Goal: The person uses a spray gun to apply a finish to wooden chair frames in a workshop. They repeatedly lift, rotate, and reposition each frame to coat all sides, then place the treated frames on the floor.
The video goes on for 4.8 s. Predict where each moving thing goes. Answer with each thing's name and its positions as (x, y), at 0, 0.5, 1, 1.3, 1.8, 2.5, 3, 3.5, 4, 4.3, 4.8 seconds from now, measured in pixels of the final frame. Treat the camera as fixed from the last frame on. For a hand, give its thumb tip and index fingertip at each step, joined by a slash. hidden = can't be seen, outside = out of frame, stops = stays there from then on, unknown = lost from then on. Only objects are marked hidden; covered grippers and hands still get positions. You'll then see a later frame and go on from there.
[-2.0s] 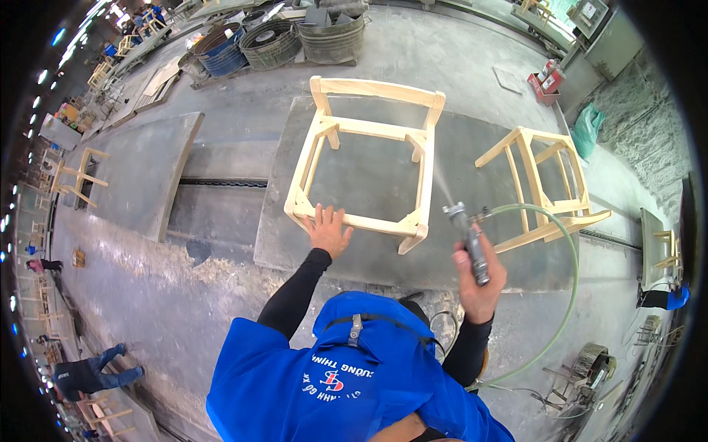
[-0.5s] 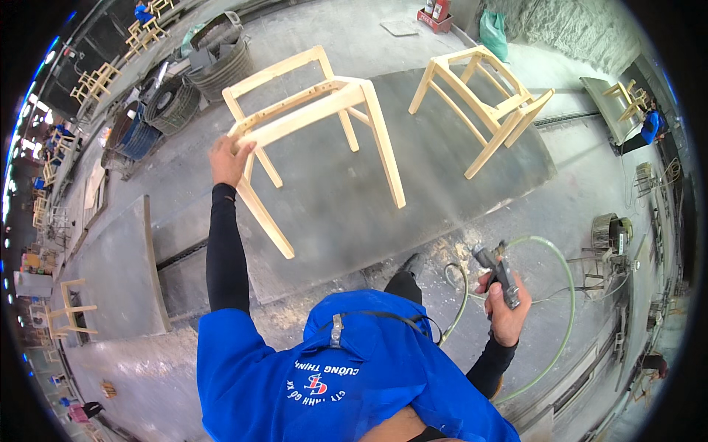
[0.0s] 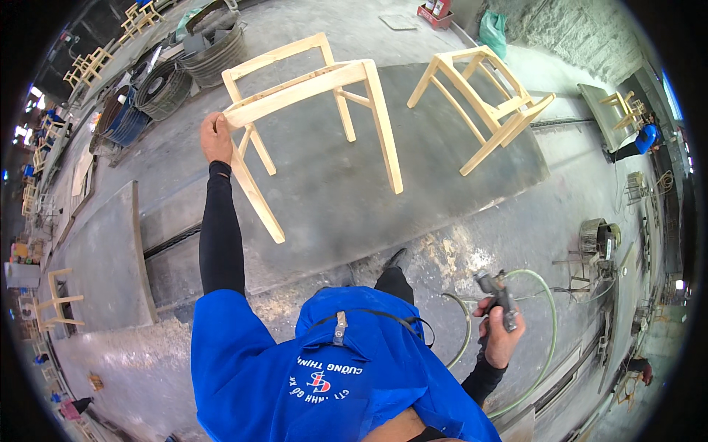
wooden chair frame: (310, 113) (303, 112) (297, 112) (297, 112) (292, 114) (306, 113) (308, 109) (311, 109) (311, 107) (314, 108) (319, 123)
spray gun with green hose: (499, 298) (464, 270) (452, 269) (470, 269) (378, 309) (335, 206) (303, 190) (299, 150) (348, 155) (350, 178) (435, 281)
left hand: (225, 115)/(220, 114) (219, 112)/(213, 110) (180, 113)/(205, 108) (179, 110)/(207, 106) (184, 101)/(211, 98) (239, 99)/(242, 98) (241, 98)/(246, 97) (243, 93)/(241, 85) (238, 84)/(232, 86) (243, 83)/(245, 89) (254, 126)/(247, 115)
right hand: (497, 306)/(497, 288) (462, 298)/(471, 254) (447, 294)/(460, 249) (462, 290)/(476, 251) (374, 333)/(381, 297) (327, 212)/(335, 196) (295, 193)/(304, 181) (288, 155)/(300, 141) (335, 159)/(351, 145) (341, 184)/(356, 164) (423, 285)/(444, 269)

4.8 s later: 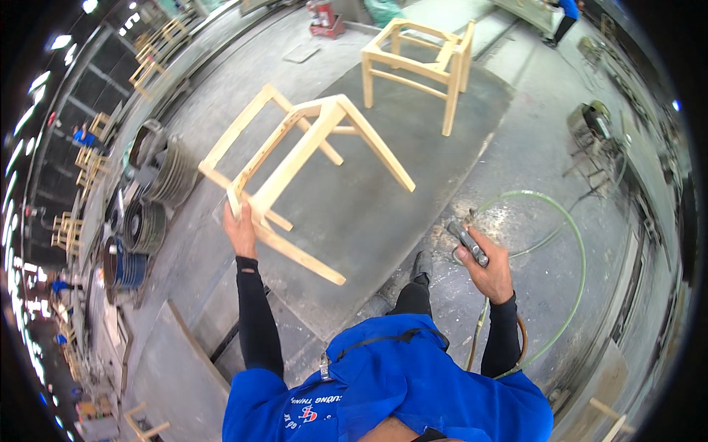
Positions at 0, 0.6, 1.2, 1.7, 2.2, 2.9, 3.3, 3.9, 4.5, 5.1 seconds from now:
wooden chair frame: (297, 171) (306, 179) (279, 217) (274, 218) (271, 222) (288, 235) (287, 231) (284, 227) (287, 229) (281, 229)
spray gun with green hose: (467, 242) (500, 257) (471, 275) (453, 265) (457, 266) (479, 285) (476, 296) (426, 305) (393, 340) (363, 354)
left hand: (244, 203)/(233, 198) (264, 217)/(270, 215) (250, 275)/(260, 273) (284, 260)/(301, 263) (259, 276)/(242, 282) (231, 255)/(221, 254) (207, 240)/(198, 233) (205, 236)/(204, 227) (209, 227)/(199, 228) (190, 221)/(198, 226)
right hand: (459, 251)/(469, 227) (491, 266)/(494, 246) (463, 278)/(464, 276) (443, 270)/(447, 258) (448, 272)/(451, 255) (474, 293)/(471, 278) (473, 299)/(469, 294) (422, 321)/(431, 288) (394, 362)/(396, 324) (362, 370)/(360, 343)

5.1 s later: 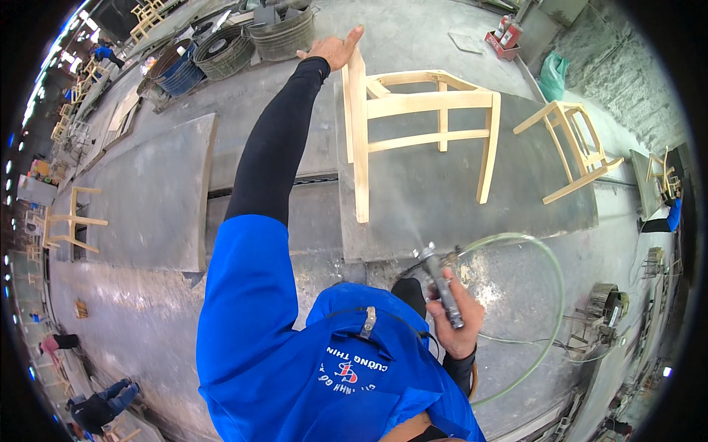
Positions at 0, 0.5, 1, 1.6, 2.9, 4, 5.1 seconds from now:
wooden chair frame: (418, 122) (423, 120) (418, 115) (420, 113) (431, 117) (472, 148) (489, 189)
spray gun with green hose: (441, 285) (454, 254) (492, 215) (460, 186) (527, 280) (502, 318) (532, 339)
left hand: (362, 33)/(343, 51) (363, 42)/(339, 48) (358, 36)/(341, 39) (360, 39)/(349, 37) (372, 38)/(361, 38) (453, 170)/(452, 146) (451, 186)/(440, 168)
right hand: (424, 304)/(446, 272) (444, 261)/(455, 242) (487, 222)/(494, 208) (455, 185)/(462, 182) (519, 282)/(533, 271) (498, 318)/(503, 311) (533, 337)/(529, 333)

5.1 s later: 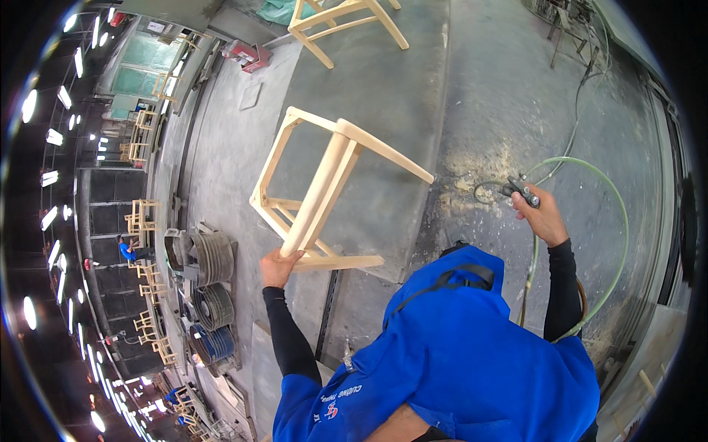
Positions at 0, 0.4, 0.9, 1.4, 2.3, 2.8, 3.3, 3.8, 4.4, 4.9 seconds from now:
wooden chair frame: (323, 193) (304, 178) (285, 174) (282, 175) (277, 170) (282, 178) (280, 179) (276, 186) (286, 193) (304, 182)
spray gun with green hose: (520, 191) (491, 144) (501, 181) (383, 239) (384, 207) (388, 262) (382, 331) (358, 325) (387, 327) (338, 352)
left hand: (301, 252)/(288, 253) (253, 227)/(245, 230) (215, 217)/(208, 221) (212, 221)/(210, 217) (254, 223)/(238, 227) (245, 215)/(211, 222) (213, 193)/(216, 193) (200, 195)/(215, 191) (241, 192)/(239, 194) (270, 181)/(261, 174)
right hand: (513, 193)/(513, 187) (511, 162)/(488, 128) (496, 186)/(496, 170) (389, 261)/(381, 223) (386, 230)/(388, 183) (388, 285)/(384, 241) (380, 352)/(384, 314) (359, 341)/(355, 310) (384, 339)/(384, 311) (344, 364)/(332, 344)

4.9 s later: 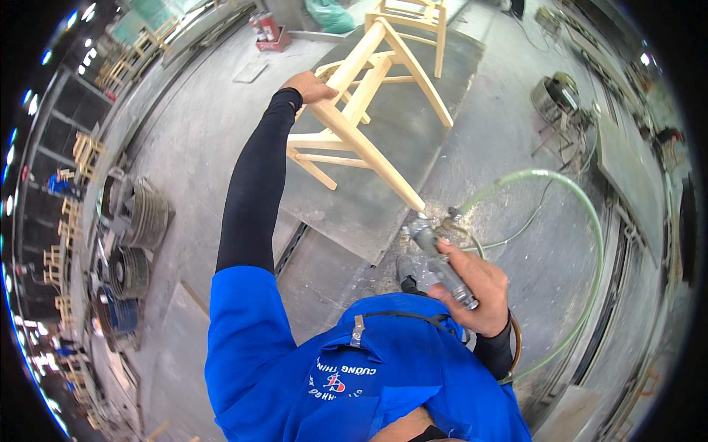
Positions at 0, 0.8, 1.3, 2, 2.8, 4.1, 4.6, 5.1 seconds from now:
wooden chair frame: (363, 116) (363, 107) (359, 101) (365, 96) (361, 110) (369, 82) stops
spray gun with green hose: (440, 262) (454, 277) (386, 214) (396, 236) (494, 259) (481, 122) (406, 132) (416, 153)
left hand: (336, 95)/(317, 91) (328, 79)/(321, 73) (327, 74)/(317, 65) (332, 72)/(317, 75) (396, 110)/(380, 110) (360, 299)/(356, 301) (358, 192)/(362, 201) (375, 255)/(373, 260)
right hand: (430, 290)/(447, 241) (445, 282)/(456, 267) (379, 226)/(386, 199) (389, 240)/(398, 236) (488, 258)/(494, 253) (478, 130)/(476, 115) (407, 143)/(400, 124) (414, 157)/(410, 147)

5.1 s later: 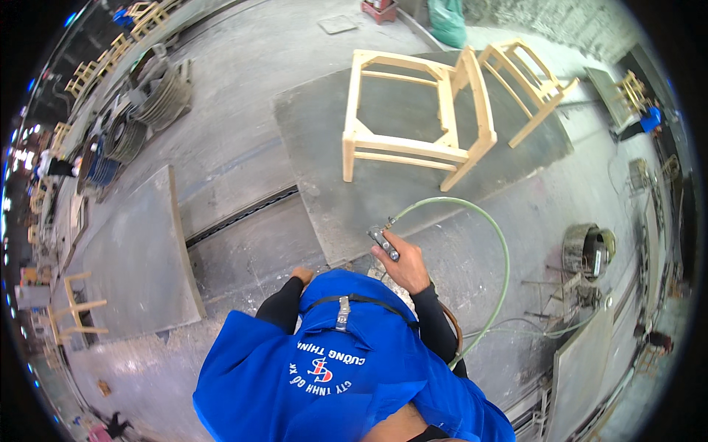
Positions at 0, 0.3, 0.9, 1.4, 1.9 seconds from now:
spray gun with green hose: (384, 244) (453, 257) (447, 269) (500, 278) (453, 293)
left hand: (312, 275)/(309, 276) (313, 275)/(308, 274) (347, 237)/(346, 238) (351, 214)/(348, 213) (411, 137)/(400, 138)
right hand: (377, 249)/(385, 232) (440, 258)/(459, 245) (442, 263)/(454, 260) (484, 279)/(506, 270) (444, 290)/(459, 288)

